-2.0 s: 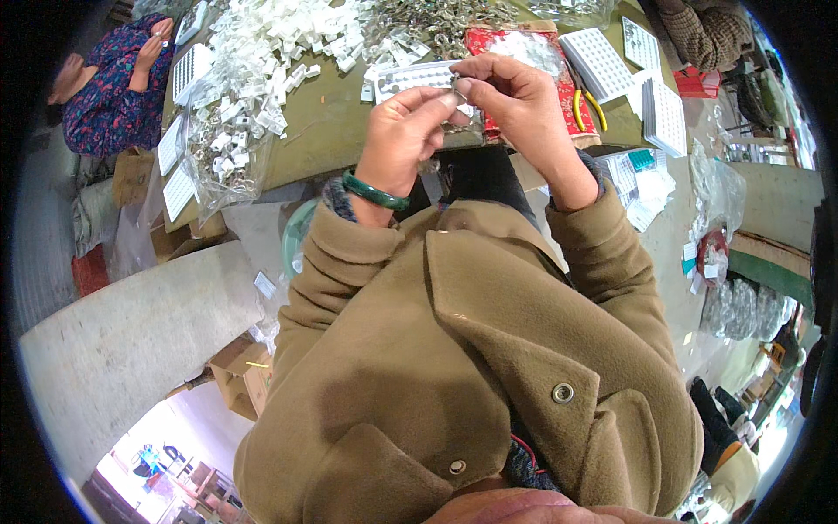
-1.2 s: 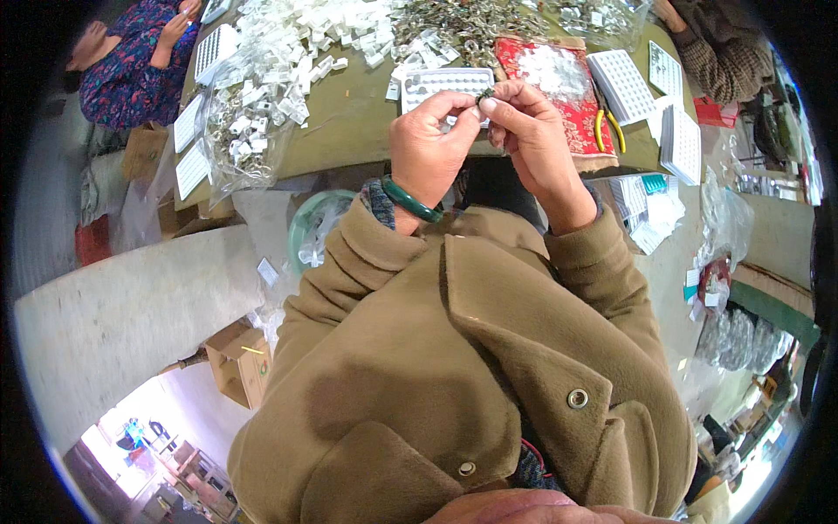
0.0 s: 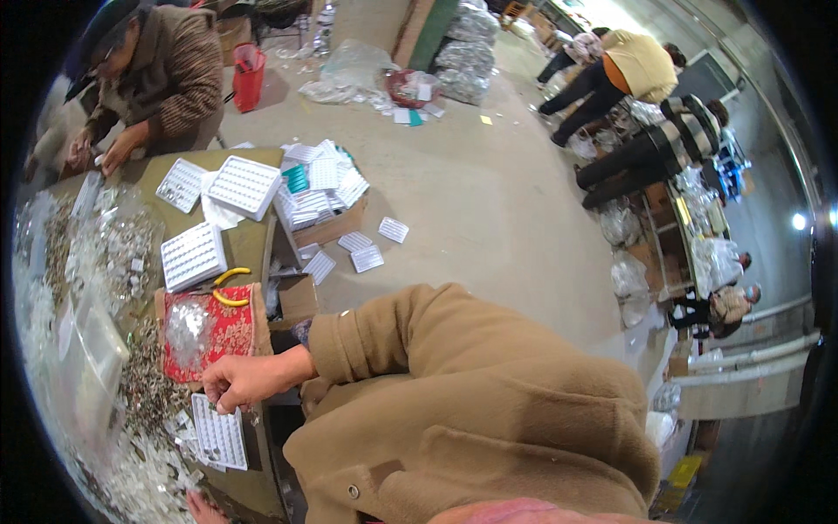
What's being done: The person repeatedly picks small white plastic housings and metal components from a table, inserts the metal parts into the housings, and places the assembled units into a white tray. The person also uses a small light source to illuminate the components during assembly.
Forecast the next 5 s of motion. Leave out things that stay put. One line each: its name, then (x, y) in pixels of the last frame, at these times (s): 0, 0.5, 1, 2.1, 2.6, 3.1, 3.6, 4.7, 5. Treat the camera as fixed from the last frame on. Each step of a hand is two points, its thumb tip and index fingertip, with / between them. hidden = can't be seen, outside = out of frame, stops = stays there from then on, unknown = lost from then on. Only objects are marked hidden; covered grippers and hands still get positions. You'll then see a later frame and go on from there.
clear plastic light-up keychain with white tag and metal clasp: (225, 407) (199, 456) (216, 438) (213, 435) (211, 446) (209, 449) (213, 451) (240, 472) (249, 474)
white plastic keychain housing with metal clasp: hidden (216, 476) (233, 450) hidden (236, 454) (235, 456) hidden (272, 487) (278, 483)
left hand: (187, 487)/(187, 486) (199, 479)/(197, 466) (210, 449)/(204, 434) (216, 450)/(199, 440) (220, 456)/(201, 446) (217, 457)/(199, 447) (216, 458)/(214, 448) (241, 483)/(239, 470) (255, 478)/(249, 468)
right hand: (225, 415)/(220, 405) (203, 457)/(202, 451) (219, 439)/(217, 436) (217, 429)/(212, 429) (217, 443)/(218, 442) (218, 447)/(218, 446) (227, 447)/(219, 445) (227, 428)/(227, 425) (210, 437)/(207, 431)

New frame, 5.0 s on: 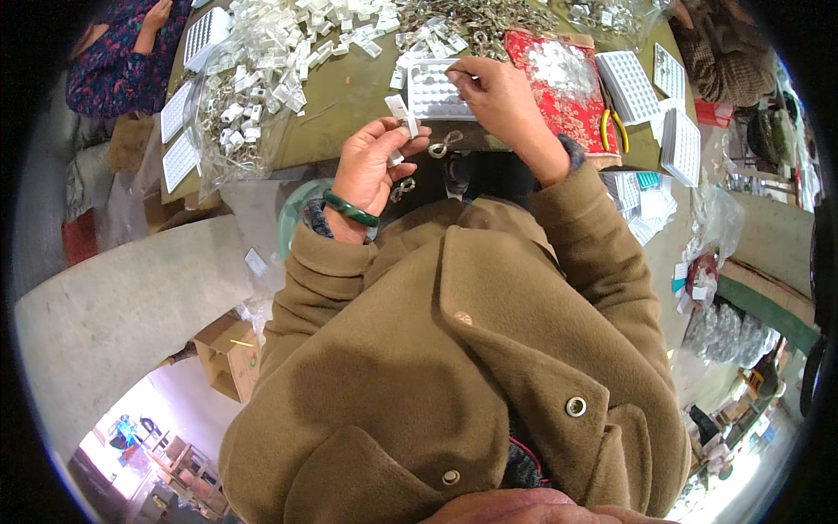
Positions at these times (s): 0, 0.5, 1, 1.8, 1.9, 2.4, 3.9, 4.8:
clear plastic light-up keychain with white tag and metal clasp: (405, 121) (411, 120) (400, 108) (404, 103) (408, 105) (409, 111) (441, 113) (522, 101)
white plastic keychain housing with metal clasp: (394, 159) (393, 171) (382, 152) (386, 154) (387, 150) (388, 168) (426, 164) (487, 141)
left hand: (401, 128)/(411, 122) (407, 130)/(418, 123) (389, 119)/(402, 112) (395, 109)/(405, 103) (397, 110)/(407, 103) (396, 117)/(404, 109) (432, 115)/(438, 108) (497, 106)/(511, 105)
right hand: (456, 77)/(458, 74) (435, 82)/(435, 73) (445, 73)/(440, 66) (428, 84)/(438, 76) (423, 99)/(429, 90) (418, 115)/(415, 110) (455, 110)/(453, 104) (522, 91)/(506, 108)

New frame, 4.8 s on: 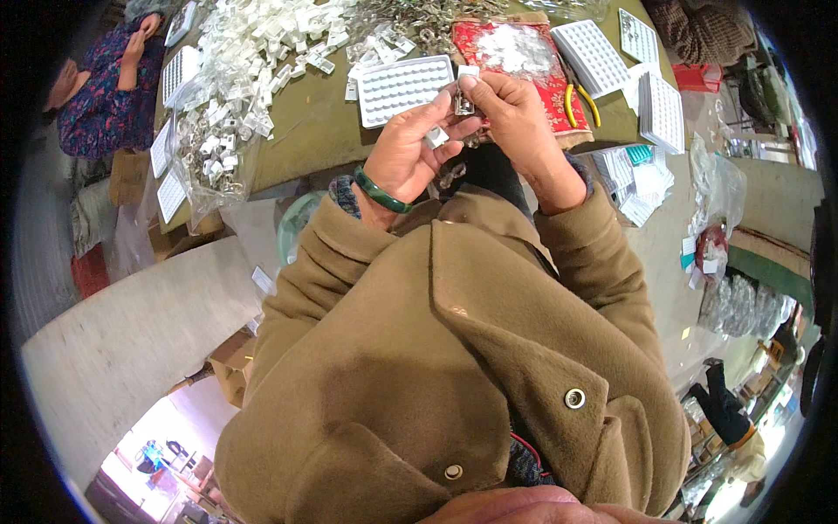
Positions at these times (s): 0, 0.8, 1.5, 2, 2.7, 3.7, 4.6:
clear plastic light-up keychain with white tag and metal clasp: (465, 92) (453, 120) (487, 151) (472, 141) (475, 128) (478, 110) (480, 112)
white plastic keychain housing with metal clasp: (436, 138) (437, 148) (460, 180) (447, 172) (448, 154) (455, 146) hidden
left hand: (439, 101)/(456, 97) (431, 97)/(450, 103) (478, 145)/(493, 151) (473, 135)/(479, 143) (463, 112)/(483, 125) (466, 96)/(481, 102) (461, 99)/(482, 110)
right hand: (461, 82)/(450, 101) (461, 123)/(447, 92) (514, 150)/(510, 127) (526, 107)/(531, 101) (525, 101)/(521, 96) (518, 103)/(514, 97) (503, 100)/(498, 97)

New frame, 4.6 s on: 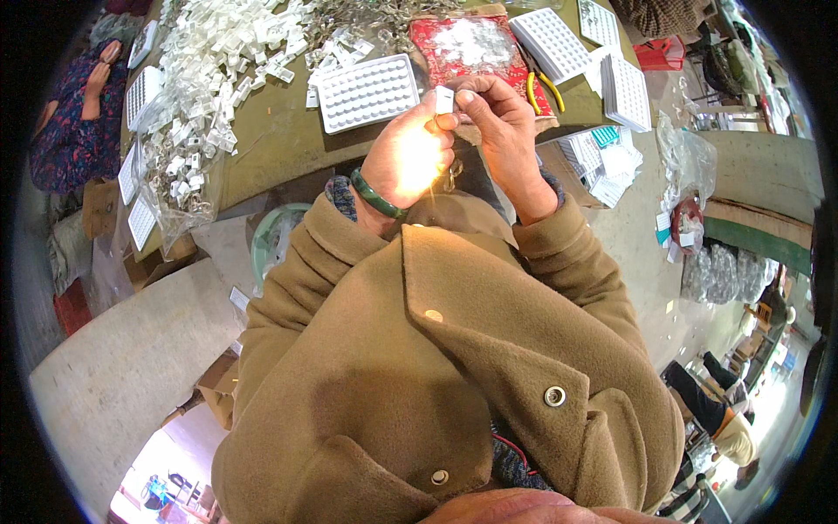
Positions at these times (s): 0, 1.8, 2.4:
left hand: (422, 95)/(444, 105) (202, 128)/(184, 115) (76, 366)/(48, 307)
right hand: (464, 93)/(459, 90) (422, 99)/(411, 81) (723, 61)/(703, 42)

